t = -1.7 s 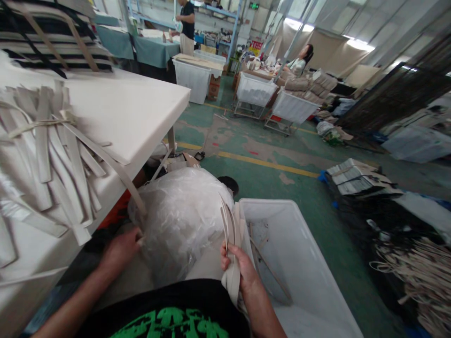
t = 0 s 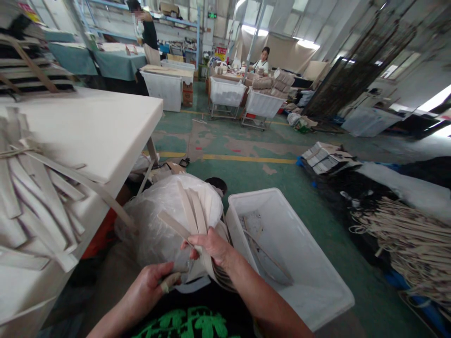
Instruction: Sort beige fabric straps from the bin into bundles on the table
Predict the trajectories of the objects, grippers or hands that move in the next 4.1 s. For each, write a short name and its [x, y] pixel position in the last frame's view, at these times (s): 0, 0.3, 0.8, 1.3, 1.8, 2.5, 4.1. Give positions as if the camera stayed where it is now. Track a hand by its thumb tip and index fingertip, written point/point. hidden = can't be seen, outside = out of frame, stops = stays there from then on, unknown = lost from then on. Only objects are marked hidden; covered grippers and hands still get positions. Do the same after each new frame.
bunch of beige fabric straps: [200, 230] [218, 194] [216, 192] [235, 224] [217, 240] [213, 224] [213, 223]
beige fabric strap: [176, 227] [195, 190] [198, 184] [218, 220] [191, 247] [179, 236] [172, 229]
clear plastic sleeve: [185, 272] [183, 251] [183, 249] [164, 232] [172, 231] [145, 216] [147, 216]
left hand: [180, 277]/[181, 283] [172, 262]/[177, 272] [175, 284]/[166, 300] [165, 221]/[165, 227] [171, 223]/[174, 223] [172, 227]/[177, 228] [177, 231]/[189, 235]
right hand: [190, 238]/[184, 243] [202, 204]/[199, 205] [203, 198]/[201, 199] [222, 229]/[220, 231] [202, 259]/[204, 269] [197, 250]/[200, 256] [194, 246]/[198, 246]

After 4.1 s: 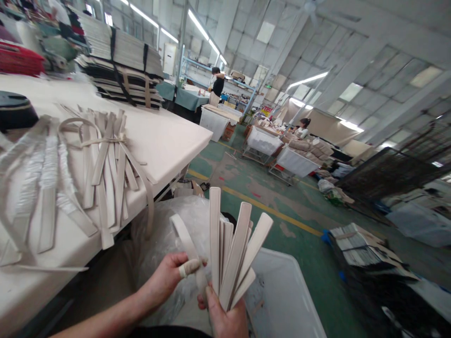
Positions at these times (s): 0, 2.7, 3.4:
bunch of beige fabric straps: [230, 268] [248, 268] [231, 258]
beige fabric strap: [192, 253] [207, 274] [212, 263]
clear plastic sleeve: [180, 230] [196, 249] [198, 315]
left hand: [202, 258]/[206, 269] [193, 246]/[198, 259] [205, 259]/[208, 266]
right hand: [207, 283]/[205, 285] [222, 292]/[214, 300] [211, 267]/[203, 270]

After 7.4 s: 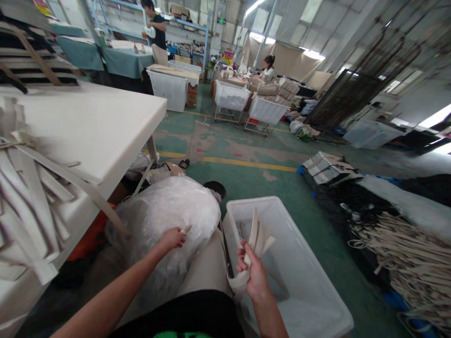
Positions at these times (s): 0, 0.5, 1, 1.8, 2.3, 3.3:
bunch of beige fabric straps: [252, 249] [231, 245] [181, 236] [189, 220] [215, 248] [209, 260]
beige fabric strap: hidden hidden hidden [176, 213] [199, 235] [185, 257]
clear plastic sleeve: [186, 231] [183, 242] [168, 289] [176, 281] [162, 233] [160, 217]
left hand: [189, 230]/[184, 238] [190, 236]/[185, 244] [176, 291]/[170, 295] [178, 295]/[178, 308] [165, 221]/[162, 233] [166, 216]/[165, 217]
right hand: [245, 246]/[242, 243] [218, 251]/[213, 254] [166, 264]/[168, 255] [175, 251]/[177, 245] [206, 270]/[199, 276] [201, 289]/[205, 297]

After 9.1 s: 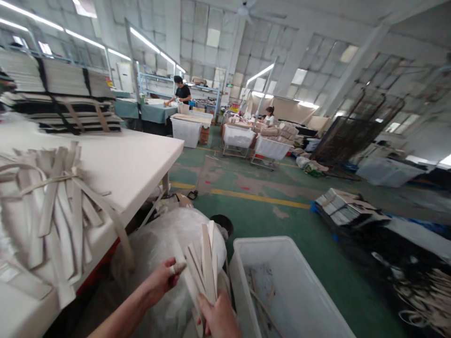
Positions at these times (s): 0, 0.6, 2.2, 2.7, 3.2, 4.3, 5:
bunch of beige fabric straps: [205, 274] [201, 266] [205, 273] [208, 268] [210, 263] [257, 269] [305, 286]
beige fabric strap: [188, 280] [181, 271] [179, 278] [178, 294] [190, 275] [205, 311] [279, 321]
clear plastic sleeve: [179, 255] [173, 250] [171, 258] [185, 325] [193, 328] hidden hidden
left hand: [188, 264]/[182, 267] [189, 276]/[186, 281] [182, 294]/[190, 309] [170, 240]/[175, 236] unknown

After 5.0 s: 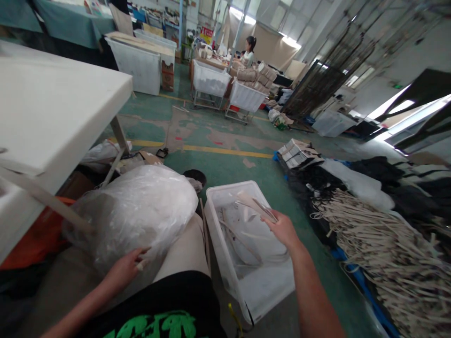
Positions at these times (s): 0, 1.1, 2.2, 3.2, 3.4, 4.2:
bunch of beige fabric straps: [262, 214] [219, 224] [153, 217] [187, 232] [184, 249] [173, 240]
clear plastic sleeve: hidden hidden [141, 264] [128, 239] [140, 231] [144, 238]
right hand: [263, 217]/[262, 214] [207, 239]/[202, 239] [133, 253]/[134, 239] [171, 254]/[176, 272] [172, 275]/[180, 285] [163, 269]/[166, 279]

